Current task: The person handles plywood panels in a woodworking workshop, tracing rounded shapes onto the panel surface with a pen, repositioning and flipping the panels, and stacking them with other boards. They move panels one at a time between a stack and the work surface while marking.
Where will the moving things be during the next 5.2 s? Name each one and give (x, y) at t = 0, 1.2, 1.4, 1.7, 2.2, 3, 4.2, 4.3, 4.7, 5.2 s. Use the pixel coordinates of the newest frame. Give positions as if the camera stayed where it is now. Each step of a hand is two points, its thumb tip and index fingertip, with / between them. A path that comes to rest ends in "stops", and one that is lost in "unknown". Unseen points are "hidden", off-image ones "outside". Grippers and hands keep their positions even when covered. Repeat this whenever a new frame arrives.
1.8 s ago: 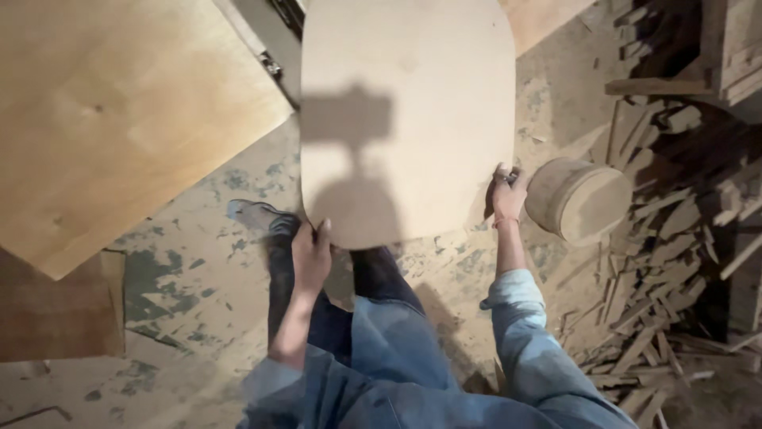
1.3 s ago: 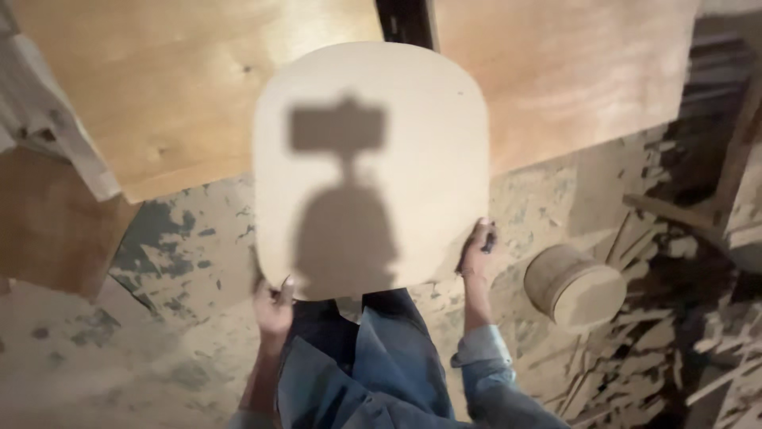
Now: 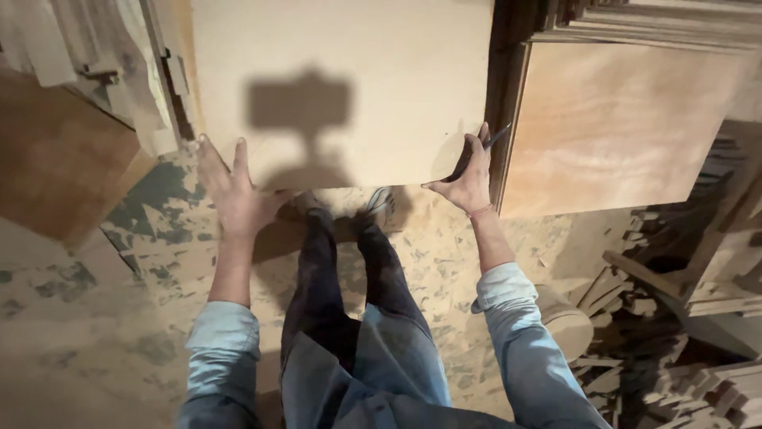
pale rounded plywood template: (343, 77) (318, 88) (315, 91) (322, 82) (334, 92) (330, 96) (330, 88) (329, 91) (331, 98) (331, 103)
dark pen: (491, 141) (497, 189) (487, 177) (473, 144) (474, 142) (473, 147) (473, 147) (473, 147) (471, 146) (467, 144)
left hand: (296, 193)/(240, 139) (278, 176)/(223, 130) (277, 178)/(220, 130) (289, 171)/(223, 119) (296, 167)/(231, 121) (290, 171)/(241, 128) (288, 171)/(242, 131) (289, 172)/(244, 131) (281, 172)/(246, 128) (304, 171)/(289, 145)
right hand: (425, 187)/(470, 134) (490, 182)/(504, 164) (452, 170)/(482, 159) (417, 167)/(467, 126) (422, 165)/(472, 125) (417, 164)/(467, 132) (418, 163)/(466, 132) (417, 163)/(466, 133) (412, 162)/(465, 129) (410, 160)/(460, 127)

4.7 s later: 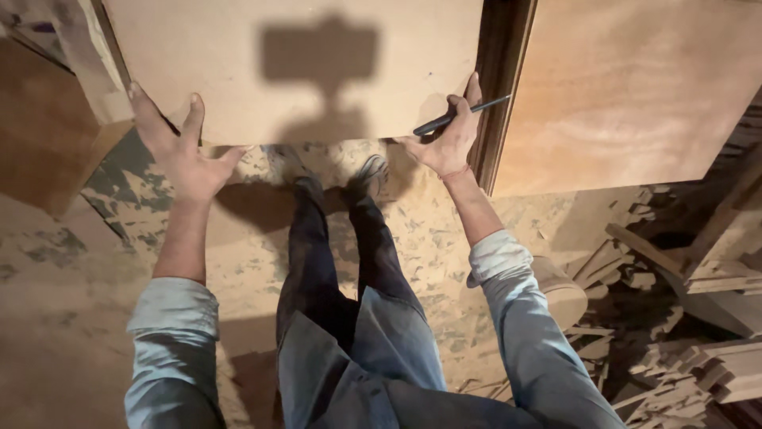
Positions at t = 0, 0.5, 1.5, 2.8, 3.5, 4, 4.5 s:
pale rounded plywood template: (298, 57) (299, 62) (285, 39) outside outside (317, 48) (320, 55)
dark pen: (461, 114) (457, 112) (462, 117) (494, 84) (496, 85) (448, 126) (418, 131)
left hand: (248, 143)/(198, 94) (275, 141)/(254, 112) (323, 132)/(302, 96) (183, 55)/(127, 38) (170, 42)/(111, 31) (308, 140)/(280, 96) (308, 136)/(308, 116)
right hand: (394, 132)/(455, 95) (392, 130)/(449, 92) (407, 145)/(453, 105) (463, 78)/(489, 61) (468, 77)/(489, 73) (409, 128)/(443, 91) (402, 129)/(405, 109)

